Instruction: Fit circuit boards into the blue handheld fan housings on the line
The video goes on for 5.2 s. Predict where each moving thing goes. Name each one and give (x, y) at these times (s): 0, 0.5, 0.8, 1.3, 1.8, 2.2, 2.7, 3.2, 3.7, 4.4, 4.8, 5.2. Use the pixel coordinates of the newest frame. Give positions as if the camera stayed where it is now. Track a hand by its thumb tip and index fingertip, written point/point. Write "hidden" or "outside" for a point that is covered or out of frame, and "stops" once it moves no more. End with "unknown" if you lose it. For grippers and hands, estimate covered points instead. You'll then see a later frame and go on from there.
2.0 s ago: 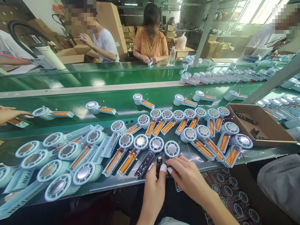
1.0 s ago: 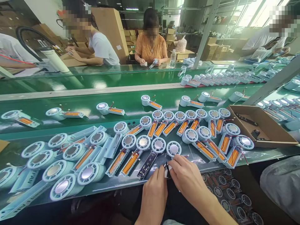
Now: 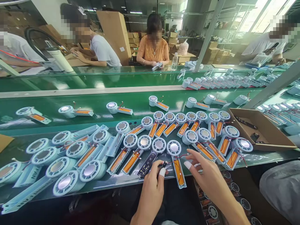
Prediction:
blue handheld fan housing: (176, 159) (176, 159) (176, 159) (176, 159) (176, 159) (176, 159) (176, 159) (176, 159) (176, 159) (176, 159) (176, 159) (178, 170)
black circuit board: (162, 166) (164, 165) (164, 166) (163, 168) (162, 167) (164, 166) (165, 167) (163, 168) (165, 166) (165, 168) (180, 180) (195, 185)
left hand: (160, 171)/(164, 163) (161, 170)/(166, 168) (167, 167)/(170, 168) (163, 172)/(166, 164) (163, 169)/(167, 165) (162, 171)/(166, 161) (159, 175)/(169, 159) (159, 172)/(163, 158) (160, 172)/(166, 164) (162, 172)/(169, 167) (163, 170)/(170, 165) (188, 181)/(185, 172)
right hand: (190, 163)/(186, 153) (173, 164)/(167, 164) (174, 167)/(167, 164) (174, 164)/(169, 165) (174, 163)/(165, 161) (177, 162)/(170, 161) (184, 171)/(174, 173) (171, 161)/(168, 162) (172, 165)/(166, 168) (171, 165)/(164, 166) (172, 167)/(170, 162) (187, 169)/(183, 173)

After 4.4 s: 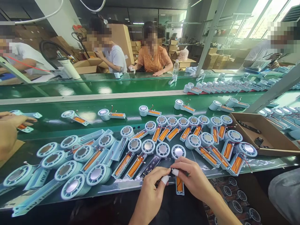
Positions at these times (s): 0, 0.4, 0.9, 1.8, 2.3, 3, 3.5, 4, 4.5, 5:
blue handheld fan housing: (179, 161) (179, 161) (182, 174) (175, 165) (177, 171) (177, 165) (178, 164) (180, 165) (181, 157) (181, 154)
black circuit board: (170, 172) (185, 184) (200, 189) (184, 171) (183, 180) (188, 185) (186, 184) (183, 184) (185, 167) (183, 163)
blue fan housing with black board: (157, 160) (157, 160) (157, 160) (157, 160) (157, 160) (157, 160) (157, 160) (157, 160) (157, 157) (164, 158)
left hand: (167, 175)/(174, 171) (168, 173)/(174, 169) (193, 185)/(189, 176) (172, 167)/(171, 161) (173, 168)/(177, 164) (175, 170)/(172, 161) (176, 172)/(171, 162) (178, 166)/(178, 161) (164, 171)/(165, 162) (158, 174)/(160, 164)
right hand: (176, 169)/(168, 170) (177, 171)/(174, 165) (191, 173)/(188, 177) (189, 175)/(183, 173) (180, 182)/(189, 200) (187, 187)/(184, 171) (185, 189)/(184, 165) (183, 196)/(182, 163) (188, 177)/(186, 160) (187, 173)/(182, 163)

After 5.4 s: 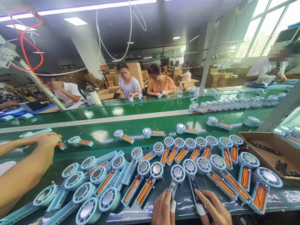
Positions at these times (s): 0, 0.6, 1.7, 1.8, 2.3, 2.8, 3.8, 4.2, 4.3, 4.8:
blue handheld fan housing: (192, 179) (193, 180) (193, 180) (193, 180) (193, 180) (193, 180) (192, 179) (195, 180) (197, 160) (192, 121)
black circuit board: (195, 189) (196, 190) (196, 190) (196, 190) (196, 190) (196, 190) (195, 189) (210, 193) (209, 180) (205, 142)
blue fan housing with black board: (174, 184) (175, 184) (175, 184) (175, 184) (175, 184) (175, 184) (181, 186) (194, 186) (198, 164) (190, 123)
left hand: (168, 204)/(171, 192) (170, 203)/(174, 193) (172, 198)/(175, 188) (172, 197)/(175, 188) (172, 197)/(174, 187) (172, 197)/(175, 187) (182, 214)/(184, 192) (155, 193)/(166, 193) (166, 194)/(172, 188) (172, 196)/(176, 187)
right hand: (203, 206)/(196, 192) (203, 206)/(196, 190) (197, 196)/(192, 184) (197, 196)/(191, 183) (198, 194)/(192, 183) (197, 194)/(192, 184) (189, 209)/(187, 189) (202, 200)/(199, 186) (203, 171)/(199, 163) (186, 126)/(188, 123)

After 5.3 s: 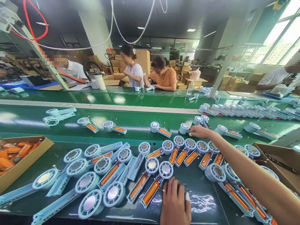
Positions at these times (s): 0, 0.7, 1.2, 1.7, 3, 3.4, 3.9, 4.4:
blue fan housing with orange battery: (188, 130) (184, 121) (203, 177) stops
blue fan housing with orange battery: (160, 129) (175, 122) (193, 184) (190, 185) (195, 187) (191, 178) (191, 183) (192, 194)
black circuit board: hidden hidden hidden hidden hidden (173, 197) (173, 196) (179, 199)
left hand: (182, 199)/(185, 190) (180, 193)/(184, 189) unknown
right hand: (188, 136)/(187, 135) (175, 129)/(179, 133) (194, 209)/(192, 188) (293, 172)/(297, 174) unknown

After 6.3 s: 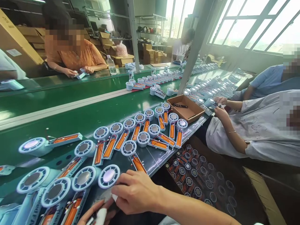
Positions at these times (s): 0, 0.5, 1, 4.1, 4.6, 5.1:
blue fan housing with orange battery: (112, 182) (114, 180) (113, 184) (112, 198) (97, 218) (104, 209)
black circuit board: hidden hidden (103, 201) (103, 209) (96, 219) (96, 224)
right hand: (114, 197)/(119, 195) (113, 196)/(116, 195) (117, 197)/(117, 200) (117, 187)/(110, 183) (98, 207)/(100, 196) (102, 217)/outside

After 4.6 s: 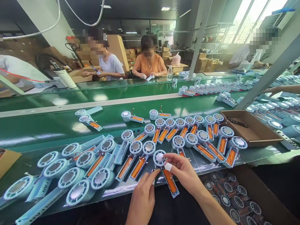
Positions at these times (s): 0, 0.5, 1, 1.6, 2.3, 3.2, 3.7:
left hand: (151, 182)/(161, 170) (154, 178)/(157, 176) (158, 178)/(156, 177) (156, 178)/(159, 176) (153, 181)/(156, 170) stops
right hand: (164, 164)/(161, 160) (160, 174)/(155, 175) (160, 178)/(155, 174) (163, 177)/(156, 177) (164, 171)/(161, 175) (163, 170)/(161, 174) (165, 172)/(162, 175)

